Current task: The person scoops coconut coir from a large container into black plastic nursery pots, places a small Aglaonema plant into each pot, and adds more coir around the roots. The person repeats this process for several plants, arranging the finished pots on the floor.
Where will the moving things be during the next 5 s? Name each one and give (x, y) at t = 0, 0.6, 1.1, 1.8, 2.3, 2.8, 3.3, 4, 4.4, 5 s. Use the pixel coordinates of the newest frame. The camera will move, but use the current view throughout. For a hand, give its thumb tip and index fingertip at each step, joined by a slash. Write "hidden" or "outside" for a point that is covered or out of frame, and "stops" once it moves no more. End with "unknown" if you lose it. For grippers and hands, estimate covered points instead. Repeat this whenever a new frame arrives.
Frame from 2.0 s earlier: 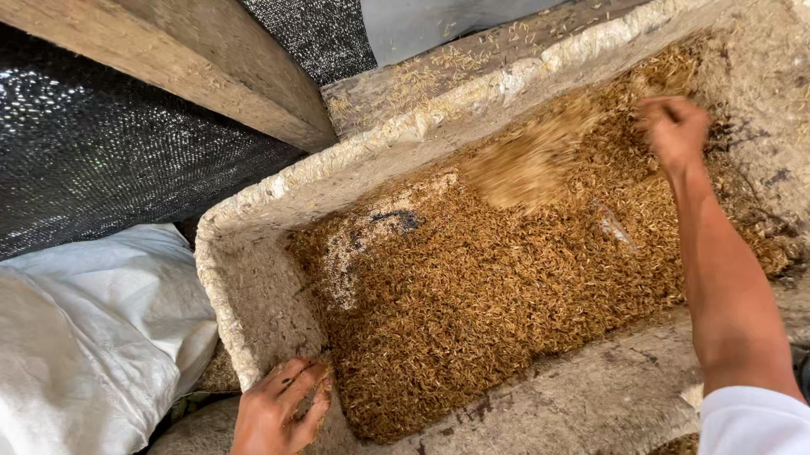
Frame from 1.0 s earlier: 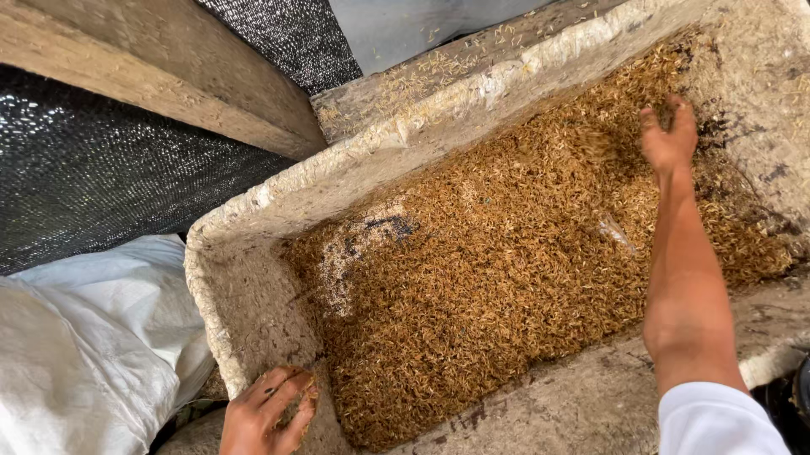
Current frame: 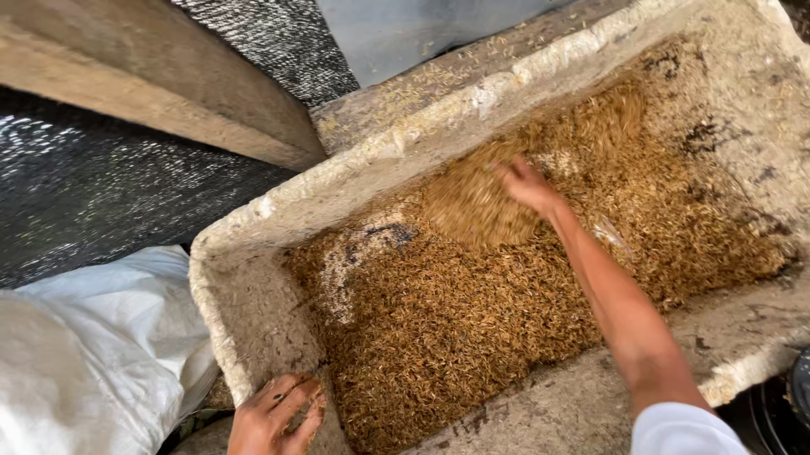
brown coir potting mix: (494, 278) (490, 273) (495, 274) (482, 282) (480, 287) (483, 281) (465, 283) (462, 295) (464, 298) (461, 288)
left hand: (314, 405)/(313, 384) (312, 409)/(306, 387) (322, 421)/(325, 394) (311, 401)/(306, 383) (311, 401)/(308, 376) (314, 406)/(311, 386) (312, 405)/(312, 388) (321, 407)/(320, 381) (323, 407)/(326, 377) (325, 401)/(326, 377)
right hand: (489, 172)/(502, 147) (618, 122)/(656, 117) (613, 107)/(611, 100) (359, 270)/(359, 253) (617, 162)/(633, 151) (545, 151)/(534, 161) (528, 139)/(523, 146) (514, 194)/(522, 203) (527, 204)/(544, 199) (533, 171)/(527, 177)

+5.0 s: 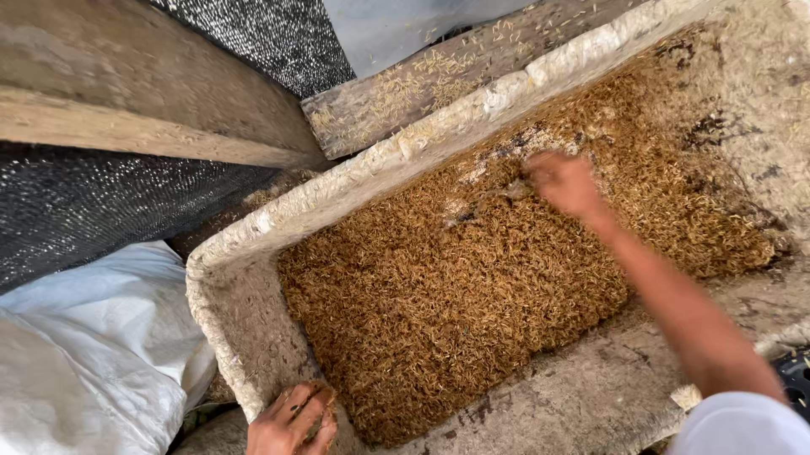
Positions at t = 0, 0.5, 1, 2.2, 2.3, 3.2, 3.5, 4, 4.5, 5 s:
left hand: (328, 413)/(328, 389) (327, 404)/(332, 384) (328, 407)/(329, 384) (338, 419)/(335, 406) (338, 420)/(336, 406) (334, 405)/(336, 393) (329, 413)/(331, 395) (333, 415)/(328, 392) (333, 409)/(329, 390) (335, 412)/(332, 384)
right hand: (537, 170)/(531, 177) (632, 249)/(650, 191) (628, 258)/(623, 247) (653, 130)/(668, 133) (630, 105)/(641, 98) (442, 185)/(444, 183) (498, 180)/(499, 197) (446, 185)/(444, 181) (347, 257)/(351, 223) (621, 198)/(650, 165)

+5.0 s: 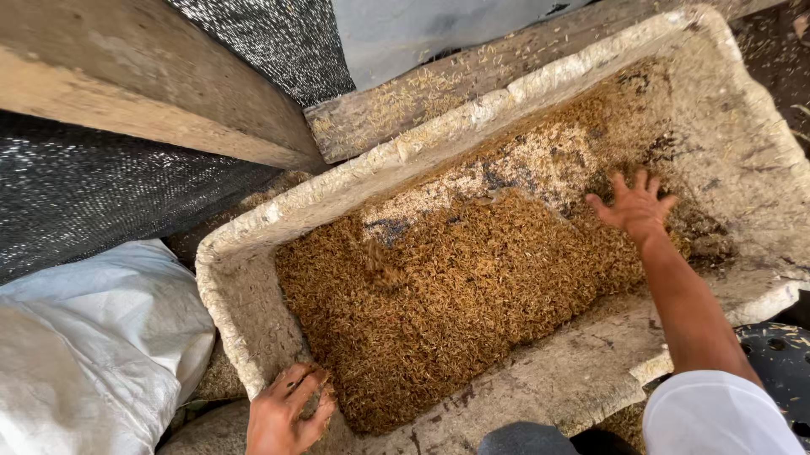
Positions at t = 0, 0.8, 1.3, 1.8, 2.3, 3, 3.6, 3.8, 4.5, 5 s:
brown coir potting mix: (443, 291) (422, 280) (441, 284) (452, 286) (457, 289) (446, 294) (417, 326) stops
left hand: (326, 396)/(322, 371) (332, 394)/(326, 375) (340, 397)/(334, 374) (339, 396)/(335, 374) (334, 392)/(329, 379) (334, 399)/(324, 392) (320, 390)/(323, 371) (325, 398)/(324, 374) (314, 397)/(319, 376) (365, 362)/(366, 333)
right hand: (582, 197)/(605, 167) (557, 289)/(554, 266) (615, 230)/(645, 211) (633, 213)/(678, 210) (640, 193)/(658, 202) (479, 158)/(492, 141) (324, 350)/(323, 353) (334, 343)/(331, 353) (413, 374)/(404, 354) outside

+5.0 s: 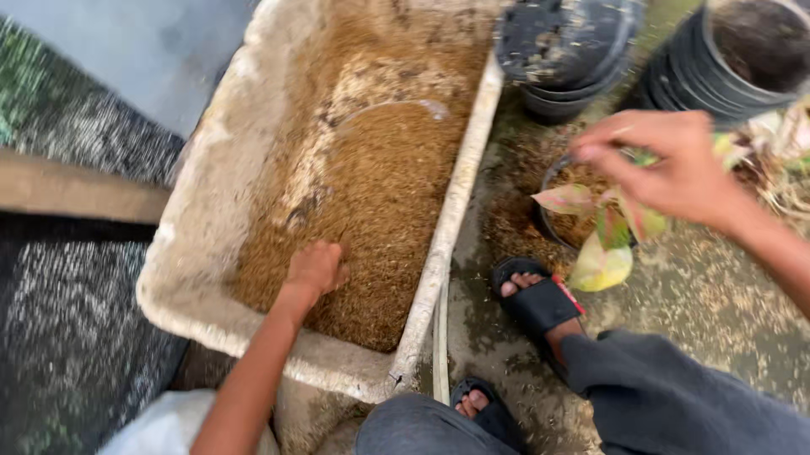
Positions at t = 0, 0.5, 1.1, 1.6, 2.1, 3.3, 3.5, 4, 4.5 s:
pink and green Aglaonema plant: (607, 217) (607, 217) (725, 157) (740, 153) (749, 147) (666, 179) (681, 154) (696, 161) (707, 156)
brown coir potting mix: (367, 221) (384, 200) (379, 177) (450, 163) (433, 175) (371, 185) (362, 176) (466, 161) (460, 159)
left hand: (350, 273)/(340, 258) (396, 289)/(401, 242) (387, 231)/(384, 196) (579, 191)/(598, 144) (599, 205)/(622, 160) (406, 187)/(419, 159) (397, 180)/(405, 179) (498, 177)/(508, 163) (630, 217)/(634, 191)
right hand: (594, 158)/(585, 153) (702, 248)/(712, 220) (626, 188)/(641, 157) (639, 183)/(638, 175) (644, 187)/(636, 187) (628, 213)/(611, 156) (638, 189)/(601, 140) (619, 191)/(610, 177) (630, 171)/(614, 168)

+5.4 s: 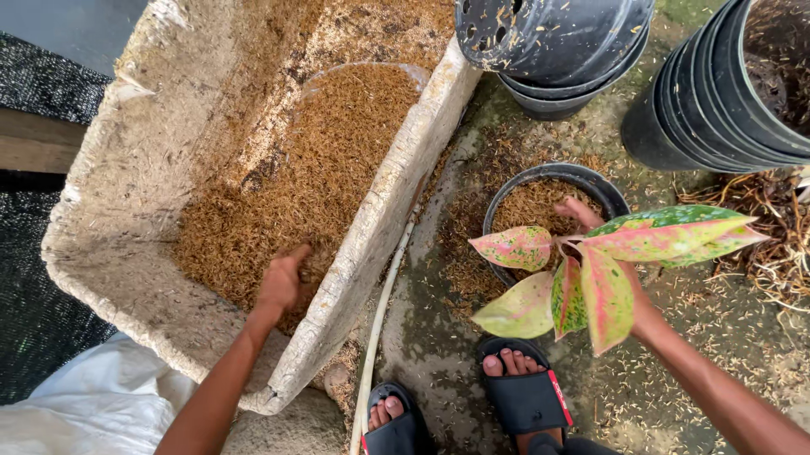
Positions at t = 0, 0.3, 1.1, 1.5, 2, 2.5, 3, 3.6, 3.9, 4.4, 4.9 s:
pink and green Aglaonema plant: (589, 259) (569, 247) (618, 228) (609, 220) (592, 243) (568, 238) (585, 210) (609, 187) (603, 192) (561, 229) (561, 229)
brown coir potting mix: (304, 196) (301, 200) (286, 198) (286, 198) (286, 198) (286, 198) (293, 193) (282, 192) stops
left hand: (295, 278)/(310, 249) (286, 224)/(277, 192) (524, 216)/(559, 201) (524, 238)/(554, 207) (496, 293)/(511, 268) (325, 228)/(301, 187) (317, 236)/(336, 223) (490, 244)/(477, 196) (510, 253)/(510, 200) (523, 210)/(551, 157) (492, 241)/(503, 183)
right hand: (567, 251)/(568, 197) (565, 233)/(583, 191) (579, 237)/(589, 209) (583, 230)/(578, 197) (601, 257)/(589, 235) (559, 295)/(561, 258) (549, 253)/(553, 227) (598, 221)/(568, 213) (558, 255)/(557, 229) (582, 238)/(568, 210) (540, 221)/(516, 182)

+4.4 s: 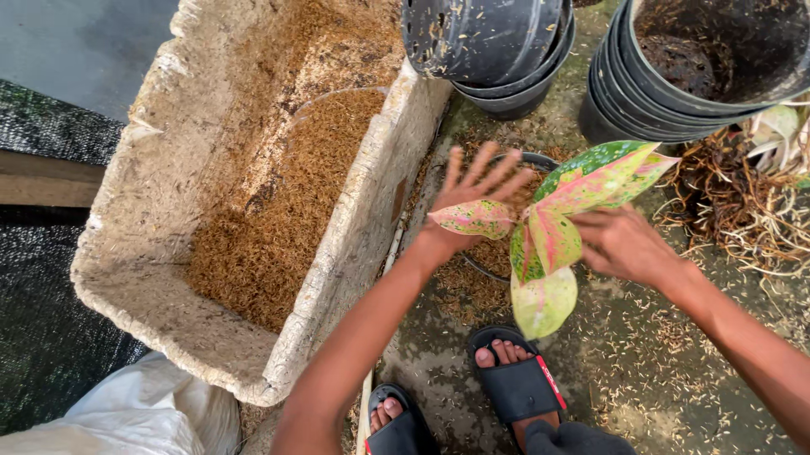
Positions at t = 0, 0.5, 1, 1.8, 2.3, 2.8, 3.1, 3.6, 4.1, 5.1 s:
pink and green Aglaonema plant: (544, 217) (544, 217) (544, 217) (525, 240) (564, 190) (580, 196) (569, 186) (538, 232) stops
left hand: (509, 227)/(529, 175) (482, 258)/(486, 202) (455, 247)/(455, 206) (330, 225)/(355, 206) (299, 198)/(299, 189) (499, 223)/(523, 169) (507, 219)/(534, 183) (493, 227)/(493, 179) (493, 288)/(501, 253) (503, 247)/(503, 221)
right hand: (568, 251)/(552, 225) (525, 236)/(499, 201) (576, 271)/(561, 237) (543, 231)/(570, 185) (534, 207)/(565, 166) (557, 200)/(568, 191) (545, 211)/(548, 195) (537, 229)/(514, 188) (555, 302)/(537, 270) (536, 243)/(533, 214)

